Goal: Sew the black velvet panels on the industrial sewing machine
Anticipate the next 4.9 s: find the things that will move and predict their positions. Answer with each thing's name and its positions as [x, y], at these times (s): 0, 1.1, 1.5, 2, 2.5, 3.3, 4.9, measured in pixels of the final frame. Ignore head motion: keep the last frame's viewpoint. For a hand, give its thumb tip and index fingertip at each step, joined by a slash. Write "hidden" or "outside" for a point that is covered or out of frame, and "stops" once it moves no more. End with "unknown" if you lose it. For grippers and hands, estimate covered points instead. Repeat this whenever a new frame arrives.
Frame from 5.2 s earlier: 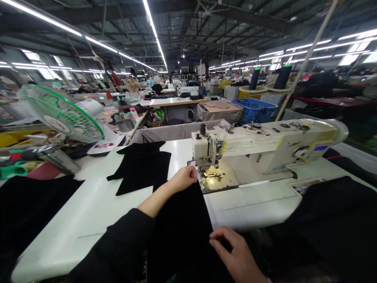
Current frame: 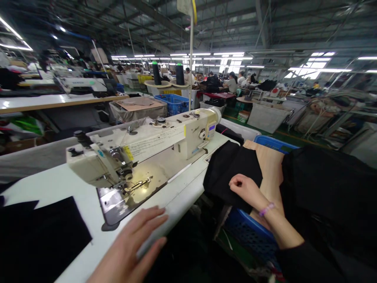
black velvet panel: [233, 169] [236, 154] [232, 160] [235, 170] [237, 167] [231, 177] hidden
left hand: [172, 240]/[179, 220] [228, 182]/[226, 190] [217, 179]/[217, 183] [209, 191]/[209, 189] [208, 176]/[211, 173] [209, 179]/[210, 180] [28, 280]/[38, 281]
right hand: [230, 184]/[230, 186] [230, 163]/[231, 165] [217, 181]/[218, 187] [207, 178]/[204, 179] [210, 174]/[207, 176] [216, 169]/[214, 171] [159, 251]/[142, 228]

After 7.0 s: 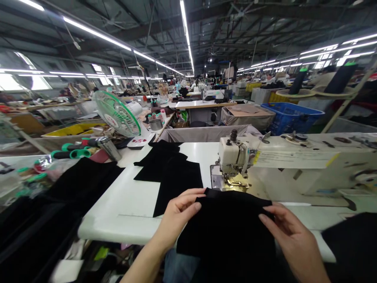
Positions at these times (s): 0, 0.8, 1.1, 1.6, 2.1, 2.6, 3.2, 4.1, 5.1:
black velvet panel: [229, 234] [230, 242] [227, 239] [227, 239] [247, 236] [233, 226] [217, 229] [217, 217] [208, 171]
left hand: [202, 204]/[207, 200] [197, 201]/[199, 200] [197, 195]/[195, 194] [197, 194]/[193, 197] [196, 195]/[184, 194] [191, 189]/[183, 185] [221, 184]/[221, 185] [227, 195]/[227, 188] [223, 188]/[228, 187]
right hand: [263, 216]/[265, 211] [271, 210]/[270, 206] [270, 211]/[269, 205] [271, 211]/[271, 206] [268, 202]/[266, 200] [262, 213]/[267, 211] [254, 261]/[241, 253] [249, 246]/[238, 241] [230, 189]/[228, 189]

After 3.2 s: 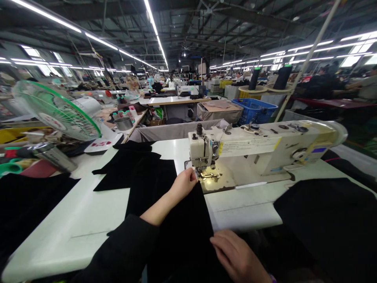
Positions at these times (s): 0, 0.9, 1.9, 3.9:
black velvet panel: [184, 228] [183, 221] [177, 172] [152, 167]
black velvet panel: [329, 220] [329, 220] [329, 220] [350, 222]
left hand: [194, 181]/[194, 182] [199, 191]/[199, 184] [195, 184]/[200, 182] [224, 216]/[226, 208]
right hand: [221, 247]/[210, 244] [218, 235]/[208, 233] [203, 184]/[201, 184] [342, 259]/[338, 264]

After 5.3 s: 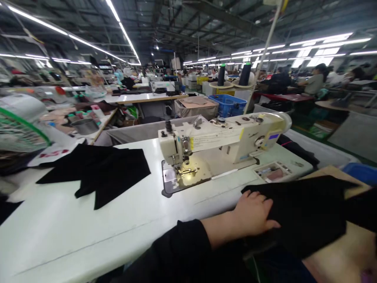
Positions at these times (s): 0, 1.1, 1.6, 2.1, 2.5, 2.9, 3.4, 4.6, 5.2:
black velvet panel: [297, 212] [182, 215] [140, 179] [157, 239] [164, 220] [161, 226] [163, 226] [152, 230] [142, 223]
left hand: [285, 230]/[274, 201] [156, 183]/[159, 195] unknown
right hand: [279, 204]/[275, 192] [202, 173]/[203, 164] [245, 146]/[250, 146] [201, 225]/[201, 232] [185, 189]/[186, 190] [193, 192]/[195, 186] [206, 191]/[207, 185] [197, 189]/[199, 185] [192, 192]/[197, 186]

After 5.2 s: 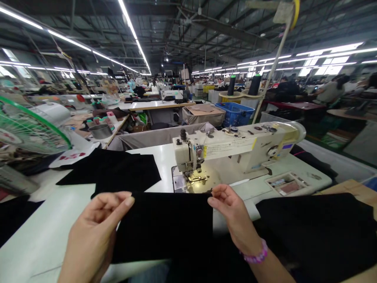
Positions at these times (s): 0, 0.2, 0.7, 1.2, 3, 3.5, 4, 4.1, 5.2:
black velvet panel: [165, 228] [151, 228] [168, 235] [170, 220] [157, 170] [145, 178] [144, 176] [146, 174] [157, 178]
black velvet panel: [318, 234] [318, 234] [318, 234] [318, 234] [318, 234] [318, 234] [311, 211] [317, 208] [363, 229]
left hand: [134, 200]/[115, 209] [155, 177]/[149, 177] [179, 187]/[179, 187] [184, 179]/[184, 178] [179, 176]/[180, 171] [158, 181]/[157, 173] [173, 190]/[169, 171] [173, 186]/[169, 172] [259, 186]/[262, 188]
right hand: [209, 199]/[213, 194] [199, 234]/[202, 229] [213, 246]/[201, 246] [206, 235]/[199, 236] [220, 208]/[213, 201] unknown

